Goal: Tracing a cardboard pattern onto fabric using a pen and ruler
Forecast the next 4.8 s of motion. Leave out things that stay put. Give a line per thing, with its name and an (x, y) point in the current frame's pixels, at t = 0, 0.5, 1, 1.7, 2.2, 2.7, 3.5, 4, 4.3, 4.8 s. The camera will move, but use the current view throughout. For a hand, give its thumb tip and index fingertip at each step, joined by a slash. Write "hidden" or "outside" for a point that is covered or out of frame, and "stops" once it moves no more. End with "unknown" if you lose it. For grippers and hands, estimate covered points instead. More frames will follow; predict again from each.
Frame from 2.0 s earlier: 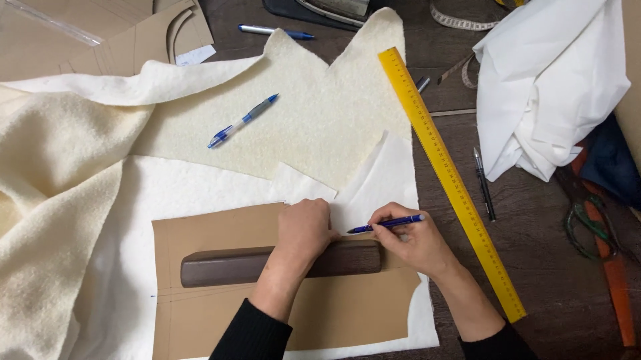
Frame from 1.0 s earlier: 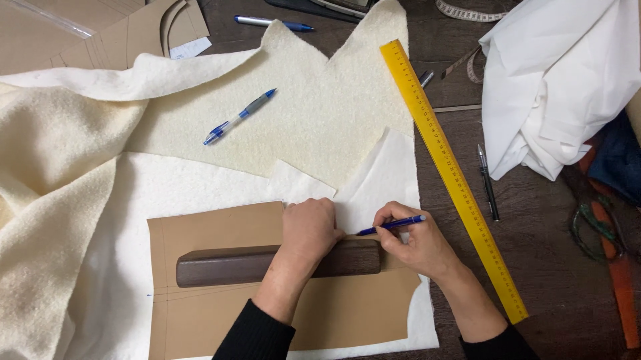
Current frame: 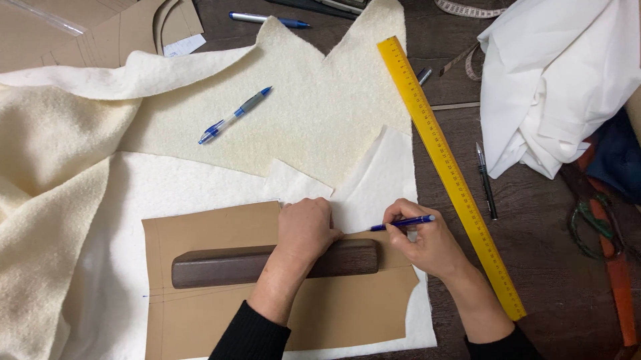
dark blue pen: (403, 223) (410, 224) (407, 223) (427, 222) (426, 221) (457, 232) (439, 231) (453, 246) (448, 251) (445, 250)
left hand: (333, 232)/(322, 230) (354, 228)/(342, 224) (357, 228)/(346, 217) (373, 228)/(364, 219) (370, 226)/(365, 220) (422, 284)/(415, 249) (413, 290)/(405, 262) (411, 286)/(406, 260) (407, 284)/(400, 262) (409, 281)/(403, 258)
right hand: (390, 226)/(386, 221) (399, 225)/(395, 219) (399, 226)/(395, 220) (414, 223)/(412, 220) (416, 223)/(414, 219) (441, 230)/(441, 226) (426, 230)/(424, 228) (440, 243)/(435, 235) (435, 248)/(432, 240) (434, 248)/(429, 239)

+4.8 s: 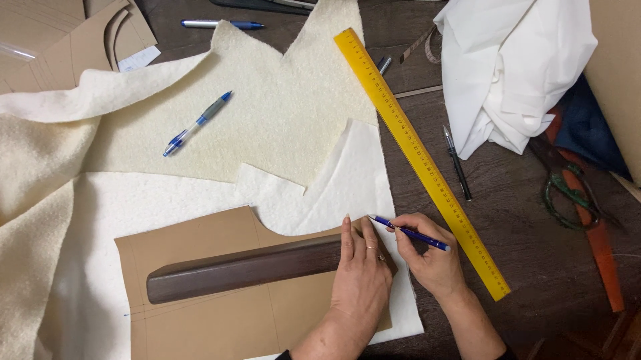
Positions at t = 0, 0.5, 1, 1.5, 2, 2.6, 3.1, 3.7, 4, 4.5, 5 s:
dark blue pen: (410, 232) (412, 227) (407, 222) (412, 233) (411, 240) (433, 267) (429, 266) (441, 283) (439, 283) (441, 287) (442, 288)
left hand: (382, 267)/(377, 245) (381, 268)/(376, 252) (384, 269)/(379, 251) (382, 269)/(378, 245) (382, 276)/(379, 249) (380, 280)/(372, 264) (380, 290)/(385, 259) (386, 296)/(381, 274) (385, 303)/(379, 284) (387, 304)/(390, 272) (387, 306)/(384, 279)
right hand: (399, 231)/(393, 223) (399, 225)/(397, 220) (393, 221)/(390, 217) (400, 232)/(397, 227) (400, 239)/(396, 233) (419, 263)/(416, 260) (414, 262)/(411, 258) (427, 278)/(425, 277) (426, 278)/(422, 275) (427, 283)/(424, 280) (428, 285)/(426, 283)

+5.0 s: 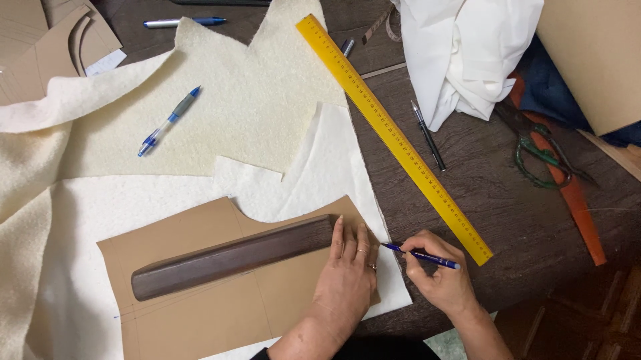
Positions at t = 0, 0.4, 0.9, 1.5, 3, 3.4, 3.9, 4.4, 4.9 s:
dark blue pen: (421, 255) (436, 260) (450, 275) (440, 283) (406, 287) (400, 282) (399, 271) (399, 272) (404, 263)
left hand: (373, 281)/(369, 257) (369, 280)/(369, 248) (321, 304)/(337, 276) (312, 302)/(317, 289) (371, 303)/(363, 265) (371, 304)/(366, 265) (371, 303)/(366, 264) (356, 281)/(365, 263) (361, 282)/(367, 259)
right hand: (408, 253)/(405, 251) (421, 256)/(413, 249) (434, 275)/(433, 262) (422, 282)/(422, 275) (396, 296)/(393, 295) (391, 291)/(388, 290) (388, 278)/(383, 276) (388, 279)/(385, 278) (390, 269)/(386, 266)

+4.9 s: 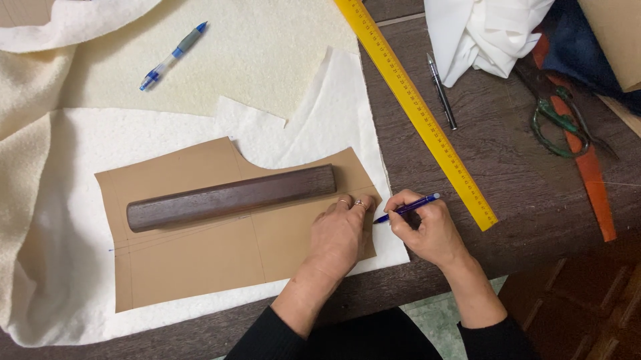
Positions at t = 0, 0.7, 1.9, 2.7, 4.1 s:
dark blue pen: (407, 209) (416, 200) (425, 197) (444, 211) (140, 337)
left hand: (361, 233)/(368, 211) (364, 236)/(371, 206) (364, 236)/(370, 201) (358, 233)/(365, 207) (144, 288)/(154, 281)
right hand: (392, 215)/(388, 212) (400, 201)/(395, 199) (410, 197)/(406, 194) (420, 205)/(419, 201) (126, 334)/(126, 330)

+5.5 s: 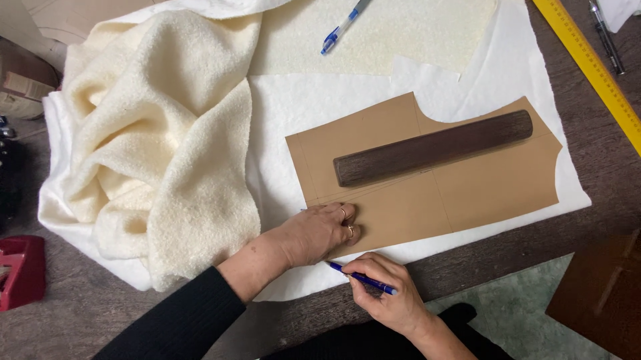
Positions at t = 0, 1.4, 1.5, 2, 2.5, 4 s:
dark blue pen: (362, 277) (367, 279) (373, 279) (385, 277) (409, 272) (421, 276)
left hand: (341, 244)/(351, 237) (337, 244)/(353, 238) (339, 244)/(352, 238) (329, 245)/(356, 239) (329, 243)/(356, 240) (377, 239)/(390, 240)
right hand: (351, 276)/(345, 272) (357, 276)/(351, 272) (363, 275)/(357, 271) (373, 273)/(369, 268) (397, 267)/(393, 263) (408, 271)/(405, 267)

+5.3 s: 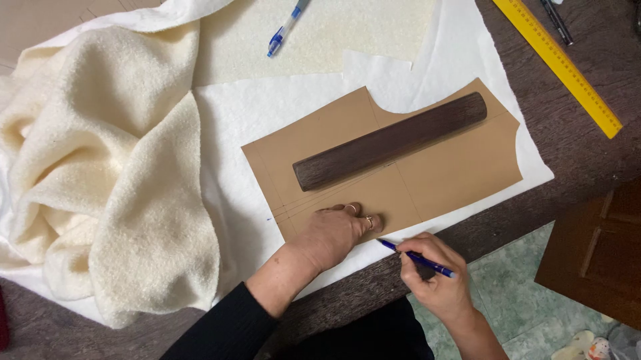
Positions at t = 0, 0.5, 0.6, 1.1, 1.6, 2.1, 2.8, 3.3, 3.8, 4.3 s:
dark blue pen: (416, 257) (454, 249) (458, 250) (435, 254) (437, 249) (487, 234) (479, 240) (470, 238) (499, 223) (528, 222)
left hand: (352, 234)/(377, 226) (346, 231)/(378, 224) (367, 225)/(384, 220) (398, 217)/(410, 217) (400, 216)/(415, 217) (386, 217)/(415, 214) (427, 205)/(441, 205) (434, 204)/(447, 201) (427, 204)/(450, 205) (431, 207)/(444, 206)
right hand: (405, 254)/(400, 250) (440, 244)/(437, 240) (445, 244)/(440, 241) (423, 250)/(420, 245) (427, 246)/(423, 241) (475, 229)/(471, 225) (468, 235)/(463, 231) (458, 233)/(454, 230) (486, 219)/(481, 216) (514, 217)/(512, 212)

